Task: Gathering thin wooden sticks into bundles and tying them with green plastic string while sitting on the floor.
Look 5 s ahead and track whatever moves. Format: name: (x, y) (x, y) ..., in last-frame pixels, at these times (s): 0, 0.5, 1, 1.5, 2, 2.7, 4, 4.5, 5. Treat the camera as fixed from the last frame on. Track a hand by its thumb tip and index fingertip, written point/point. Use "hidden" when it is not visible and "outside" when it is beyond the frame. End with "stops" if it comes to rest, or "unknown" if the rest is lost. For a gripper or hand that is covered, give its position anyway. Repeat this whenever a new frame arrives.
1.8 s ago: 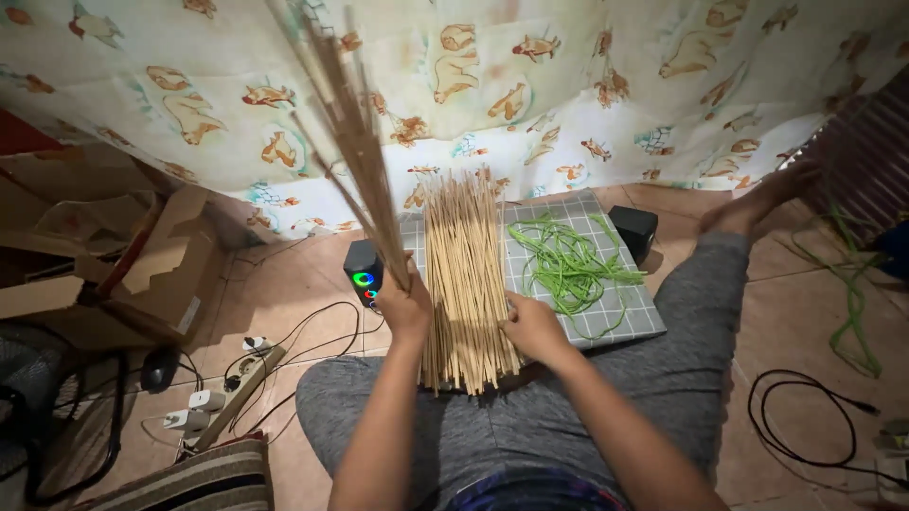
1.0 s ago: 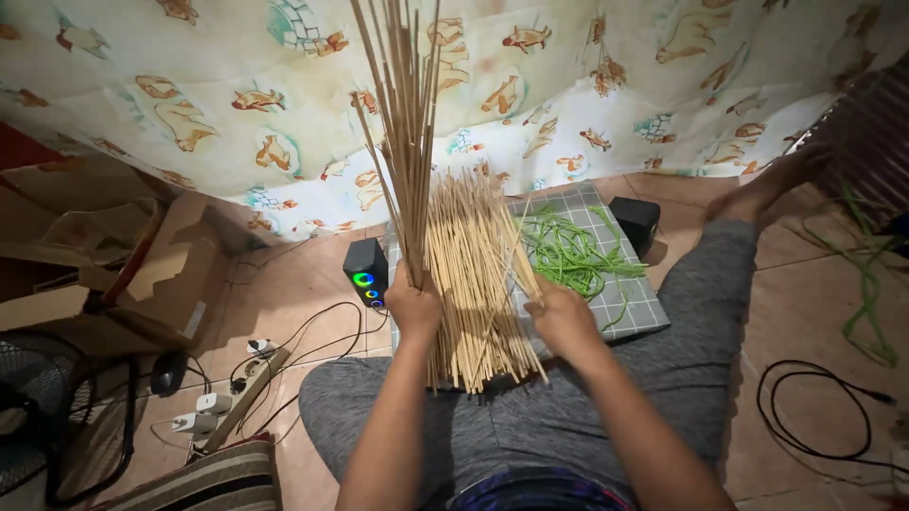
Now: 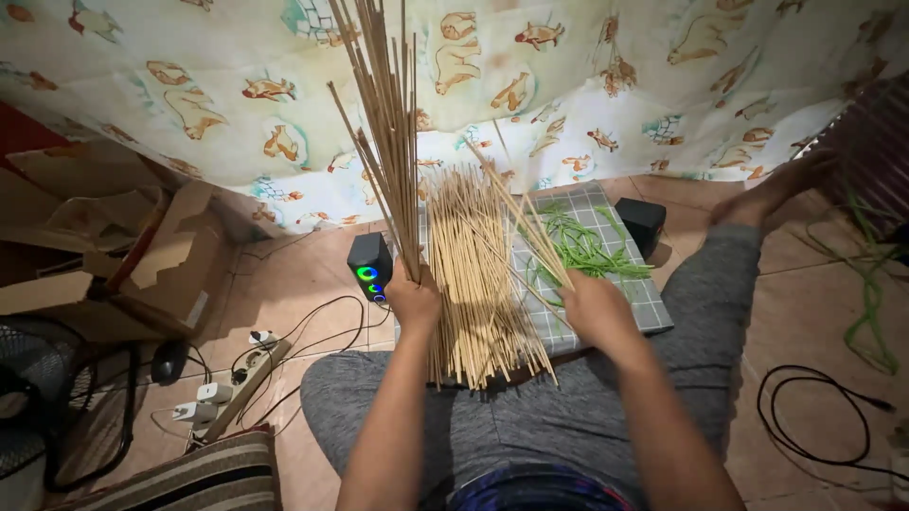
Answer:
bundle of thin wooden sticks: (396, 170) (503, 194) (420, 183) (387, 225) (377, 207) (349, 179) (324, 196) (367, 161) (447, 251)
small handful of wooden sticks: (533, 234) (516, 244) (517, 205) hidden hidden hidden hidden hidden hidden
green plastic string: hidden hidden hidden hidden hidden hidden (590, 296) (588, 278) (532, 349)
left hand: (418, 262)/(425, 261) (500, 286)/(486, 282) (477, 251)/(489, 249) (464, 267)/(472, 267) (477, 261)/(478, 253) (405, 259)/(407, 254) (412, 277)/(421, 276) (429, 282)/(437, 276) (498, 290)/(502, 302)
right hand: (567, 293)/(566, 278) (539, 301)/(533, 293) (541, 294)/(522, 285) (486, 312)/(475, 289) (507, 306)/(493, 304) (590, 293)/(590, 291) (595, 307)/(594, 299) (589, 271)/(587, 265) (570, 372)/(556, 369)

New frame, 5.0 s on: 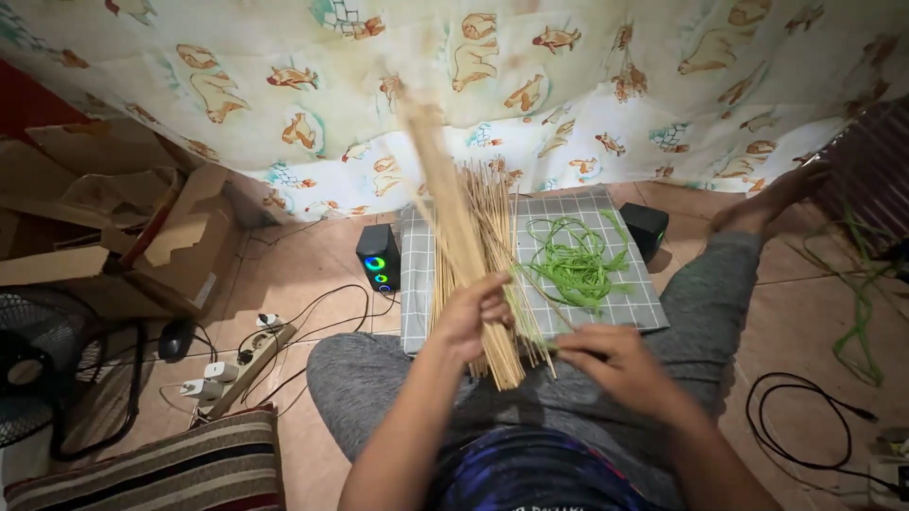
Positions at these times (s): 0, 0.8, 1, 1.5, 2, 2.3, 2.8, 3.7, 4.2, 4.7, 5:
bundle of thin wooden sticks: (454, 234) (397, 172) (445, 172) (393, 174) (406, 182) (423, 189) (358, 292) (424, 329) (413, 330) (435, 324) (390, 307)
green plastic string: (531, 329) (536, 306) (549, 317) (621, 281) (669, 345) (569, 377) (532, 282) (554, 251) (581, 257) (581, 255) (539, 288)
left hand: (502, 273)/(504, 285) (471, 256)/(476, 267) (502, 257)/(503, 268) (473, 236)/(488, 247) (499, 252)/(504, 273) (501, 258)/(424, 244) (502, 339)/(497, 335) (520, 313)/(541, 260) (524, 326)/(543, 253) (523, 312)/(543, 278) (491, 269)/(501, 253)
right hand: (566, 353)/(552, 349) (675, 363)/(669, 330) (591, 314)/(598, 258) (541, 284)/(534, 274) (493, 342)/(497, 342) (518, 317)/(514, 315) (528, 324)/(535, 306) (541, 295)/(548, 265) (550, 292)/(583, 231) (545, 295)/(565, 263) (552, 312)/(537, 312)

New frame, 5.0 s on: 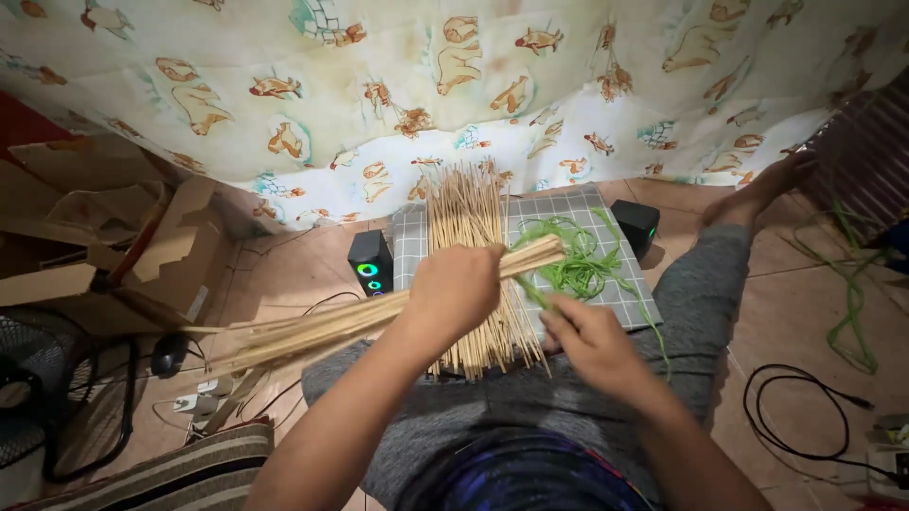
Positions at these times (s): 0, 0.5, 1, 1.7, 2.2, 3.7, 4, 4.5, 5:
bundle of thin wooden sticks: (384, 312) (389, 307) (385, 309) (353, 328) (343, 325) (399, 334) (446, 348) (486, 373) (497, 378)
green plastic string: (533, 291) (523, 294) (527, 303) (501, 290) (498, 285) (528, 315) (498, 283) (525, 288) (536, 285)
left hand: (484, 273)/(494, 256) (493, 287)/(495, 291) (500, 291)/(499, 300) (470, 287)/(469, 296) (465, 287)/(463, 297) (510, 322)/(505, 312) (510, 304)/(494, 282) (551, 295)/(549, 270) (522, 261)/(528, 269)
right hand: (546, 315)/(532, 315) (535, 267)/(521, 274) (544, 312)/(530, 293) (522, 366)/(514, 363) (519, 368)/(507, 365) (519, 270)/(516, 273) (531, 317)/(535, 333) (552, 263)/(544, 286) (545, 263)/(536, 271)

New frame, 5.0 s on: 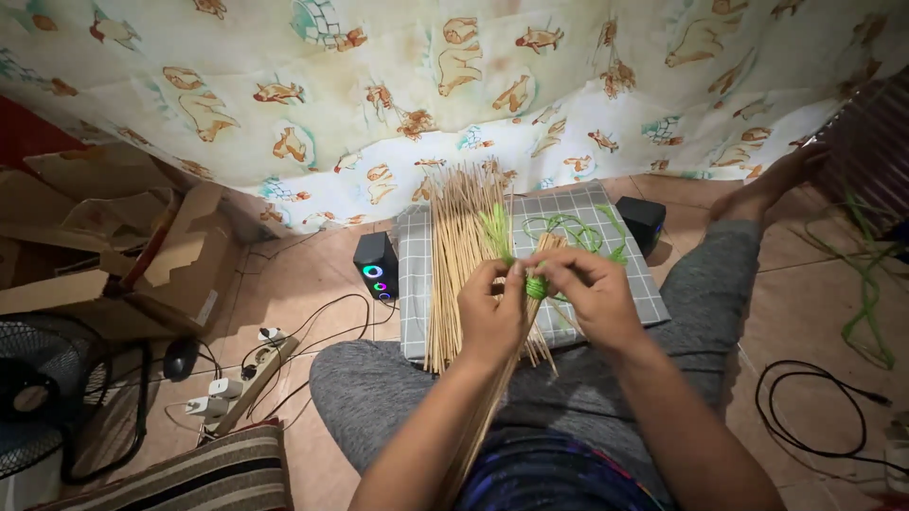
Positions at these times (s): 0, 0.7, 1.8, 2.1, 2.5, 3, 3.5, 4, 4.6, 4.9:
bundle of thin wooden sticks: (497, 380) (490, 395) (495, 368) (488, 366) (497, 382) (494, 383) (488, 383) (479, 372) stops
green plastic string: (534, 287) (518, 289) (527, 286) (528, 290) (532, 285) (535, 281) (533, 272) (516, 273) (516, 274) (509, 279)
left hand: (520, 263)/(526, 270) (531, 283)/(534, 285) (505, 260)/(514, 281) (503, 254)/(514, 272) (531, 296)/(536, 282) (522, 289)/(528, 281) (521, 284)/(523, 278) (511, 287)/(521, 291) (516, 277)/(521, 276) (496, 262)/(492, 263)
right hand: (543, 264)/(534, 273) (539, 298)/(513, 264) (529, 280)/(517, 280) (520, 298)/(513, 289) (527, 275)/(522, 268) (527, 272)/(520, 275) (531, 284)/(539, 229) (527, 279)/(526, 280) (532, 276)/(530, 281) (544, 280)/(548, 301)

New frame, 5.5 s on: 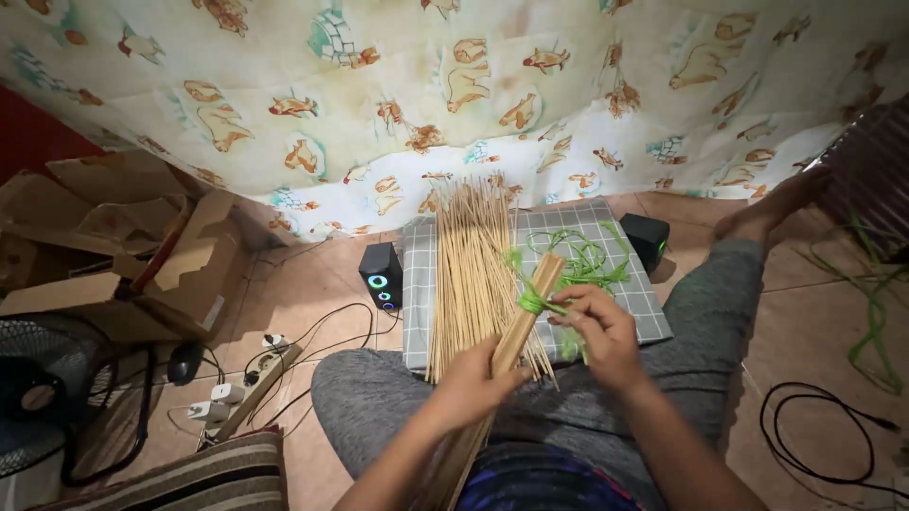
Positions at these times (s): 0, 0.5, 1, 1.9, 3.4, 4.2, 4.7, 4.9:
bundle of thin wooden sticks: (493, 380) (390, 332) (637, 215) (581, 238) (601, 254) stops
green plastic string: (533, 301) (530, 367) (657, 332) hidden (623, 311) stops
tangle of green plastic strings: (584, 260) (584, 260) (584, 260) (549, 285) stops
left hand: (523, 375)/(510, 353) (504, 357)/(498, 353) (472, 317)/(451, 288) (455, 298)/(434, 294) (457, 298)/(436, 300) (464, 305)/(439, 289) (444, 294)/(432, 288) (450, 294)/(435, 289)
right hand: (574, 318)/(567, 327) (545, 389)/(529, 327) (651, 296)/(674, 275) (589, 290)/(599, 271) (470, 328)/(476, 303) (472, 331)/(471, 312) stops

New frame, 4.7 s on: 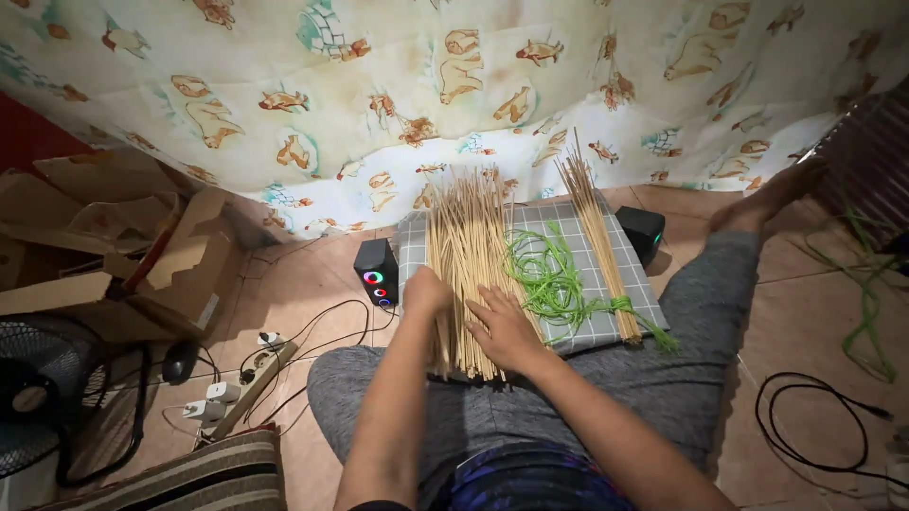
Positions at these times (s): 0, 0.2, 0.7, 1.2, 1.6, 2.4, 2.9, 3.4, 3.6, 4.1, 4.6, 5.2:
bundle of thin wooden sticks: (440, 284) (439, 282) (443, 282) (426, 251) (398, 192) (399, 207) (417, 206) (436, 228) (454, 233) (355, 186) (342, 202) (414, 214)
small handful of wooden sticks: hidden hidden hidden hidden hidden (499, 276) (516, 281) (557, 253) (505, 267) hidden hidden hidden
left hand: (442, 288)/(429, 282) (447, 288)/(433, 282) (458, 283)/(455, 288) (453, 278)/(447, 272) (431, 243)/(417, 250) (426, 262)/(421, 273) (431, 260)/(427, 270) (466, 264)/(467, 269) (495, 263)/(505, 267) (437, 234)/(431, 247) (405, 257)/(409, 256) (434, 264)/(433, 268)
right hand: (469, 325)/(467, 305) (469, 324)/(467, 305) (478, 330)/(471, 316) (477, 328)/(465, 309) (471, 323)/(464, 308) (486, 310)/(498, 285) (525, 295)/(531, 276) (578, 298)/(577, 266) (524, 298)/(521, 273) (583, 321)/(576, 317) (528, 404)/(542, 380) (520, 374)/(538, 378)

